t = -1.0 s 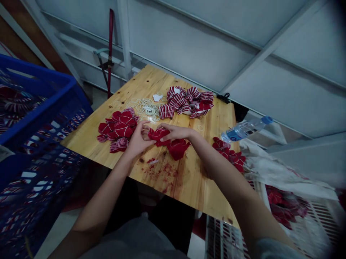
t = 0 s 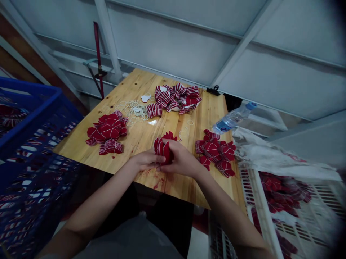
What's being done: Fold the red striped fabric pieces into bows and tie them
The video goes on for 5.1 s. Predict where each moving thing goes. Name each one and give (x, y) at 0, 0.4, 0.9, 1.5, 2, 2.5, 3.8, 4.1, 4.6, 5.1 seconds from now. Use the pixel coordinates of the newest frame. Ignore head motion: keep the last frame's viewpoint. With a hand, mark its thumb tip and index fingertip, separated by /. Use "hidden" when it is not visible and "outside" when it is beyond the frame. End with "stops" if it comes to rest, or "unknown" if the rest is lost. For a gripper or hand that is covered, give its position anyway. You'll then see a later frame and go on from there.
stack of red striped fabric pieces: (163, 150) (163, 159) (163, 170) (162, 173) (163, 171) (158, 173) (152, 185) (157, 187) (159, 184) (156, 181)
left hand: (169, 161)/(172, 153) (167, 169)/(168, 161) (170, 183)/(170, 170) (168, 193)/(170, 177) (169, 197)/(174, 177) (164, 195)/(171, 176) unknown
right hand: (160, 168)/(156, 146) (158, 173)/(160, 144) (157, 188)/(168, 150) (151, 182)/(155, 158) (152, 180)/(155, 161) (151, 176)/(152, 157) (145, 188)/(141, 172) (144, 196)/(144, 174) (146, 186)/(147, 184) (145, 185)/(139, 175)

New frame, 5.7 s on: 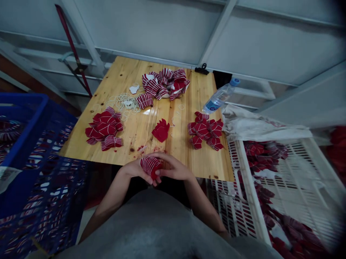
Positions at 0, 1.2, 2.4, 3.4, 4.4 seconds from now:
stack of red striped fabric pieces: (151, 166) (145, 150) (159, 168) (155, 160) (158, 162)
white rubber band: hidden (173, 125) (164, 154) (157, 159) (160, 166)
left hand: (153, 184)/(157, 177) (149, 151)/(148, 145) (162, 177)/(163, 169) (157, 170)/(157, 163) (161, 167)/(155, 155)
right hand: (156, 174)/(148, 156) (177, 120)/(175, 119) (176, 145)/(168, 150) (159, 169)/(157, 161) (154, 176)/(155, 158)

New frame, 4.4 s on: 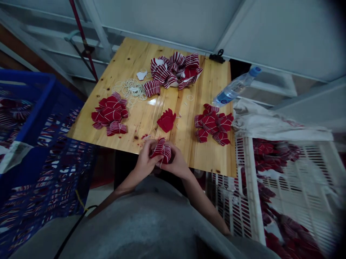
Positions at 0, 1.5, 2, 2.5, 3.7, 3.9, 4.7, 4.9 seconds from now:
stack of red striped fabric pieces: (161, 150) (147, 149) (150, 143) (152, 141) (126, 117) stops
stack of red striped fabric pieces: (167, 120) (167, 120) (167, 120) (167, 120) (164, 122) (165, 121) (172, 142) (171, 147)
white rubber band: (163, 155) (164, 145) (166, 148) (157, 139) hidden hidden hidden hidden
left hand: (164, 155)/(159, 144) (142, 152)/(147, 157) (149, 139)/(152, 150) (159, 144)/(159, 138) (162, 129)/(159, 125) (162, 128)/(162, 121) (166, 144)/(179, 145) (167, 155)/(175, 150)
right hand: (157, 164)/(159, 147) (183, 143)/(180, 152) (160, 152)/(159, 139) (156, 144)/(154, 136) (167, 127)/(164, 118) (167, 127)/(168, 119) (178, 145)/(165, 131) (179, 150)/(167, 134)

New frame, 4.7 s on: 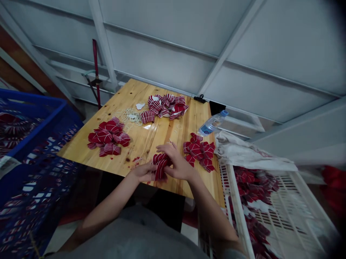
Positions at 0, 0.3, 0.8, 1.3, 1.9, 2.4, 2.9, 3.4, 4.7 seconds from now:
stack of red striped fabric pieces: (161, 165) (160, 169) (159, 166) (158, 170) (157, 171) (156, 171) (157, 168) (158, 166) (162, 173)
left hand: (156, 166)/(168, 169) (156, 177)/(164, 173) (159, 178)/(161, 169) (157, 167)/(161, 167) (158, 177)/(161, 172) (157, 169)/(161, 170) (153, 177)/(160, 170) (163, 176)/(167, 158) (168, 183)/(169, 174)
right hand: (166, 168)/(156, 154) (167, 173)/(157, 157) (156, 180)/(157, 155) (160, 176)/(157, 158) (157, 180)/(154, 157) (154, 199)/(152, 158) (153, 179)/(154, 159) (158, 176)/(154, 156) (156, 182)/(158, 158)

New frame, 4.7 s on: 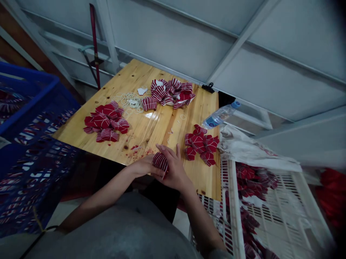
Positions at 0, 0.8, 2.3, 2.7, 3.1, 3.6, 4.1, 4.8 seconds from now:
stack of red striped fabric pieces: (161, 163) (160, 161) (136, 146) (132, 146) (123, 146) (143, 154) (144, 153) (155, 175)
white rubber band: hidden hidden hidden (137, 112) (135, 116) (166, 147) (165, 154) (159, 165)
left hand: (166, 175)/(168, 165) (163, 173)/(163, 172) (142, 149)/(140, 144) (136, 150)/(134, 145) (127, 146)/(128, 141) (141, 157)/(149, 152) (149, 158)/(147, 148) (156, 181)/(154, 177)
right hand: (153, 172)/(157, 148) (157, 175)/(161, 142) (176, 117)/(180, 117) (139, 114)/(140, 113) (136, 116)/(135, 117) (172, 139)/(180, 143) (158, 164)/(156, 142) (155, 157)/(154, 152)

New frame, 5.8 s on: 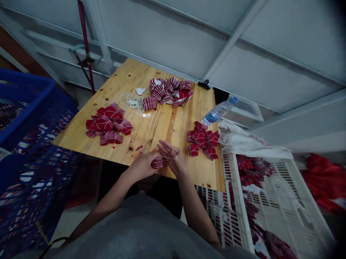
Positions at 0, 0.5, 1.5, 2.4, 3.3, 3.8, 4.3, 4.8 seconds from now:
stack of red striped fabric pieces: (159, 163) (156, 162) (157, 171) (162, 166) (171, 150) (173, 142) (196, 150) (190, 141)
white rubber band: (164, 157) (162, 163) (167, 169) (179, 164) (171, 149) (173, 142) (196, 149) (190, 141)
left hand: (161, 165)/(162, 161) (155, 170)/(156, 157) (164, 170)/(165, 165) (170, 172)/(165, 162) (165, 149)/(167, 146) (170, 130)/(172, 132) (200, 142)/(196, 142) (193, 141)/(186, 138)
right hand: (170, 150)/(162, 143) (154, 171)/(154, 152) (170, 167)/(179, 173) (170, 178)/(166, 150) (173, 149)/(174, 148) (178, 145)/(176, 142) (202, 153)/(196, 153) (198, 159)/(195, 160)

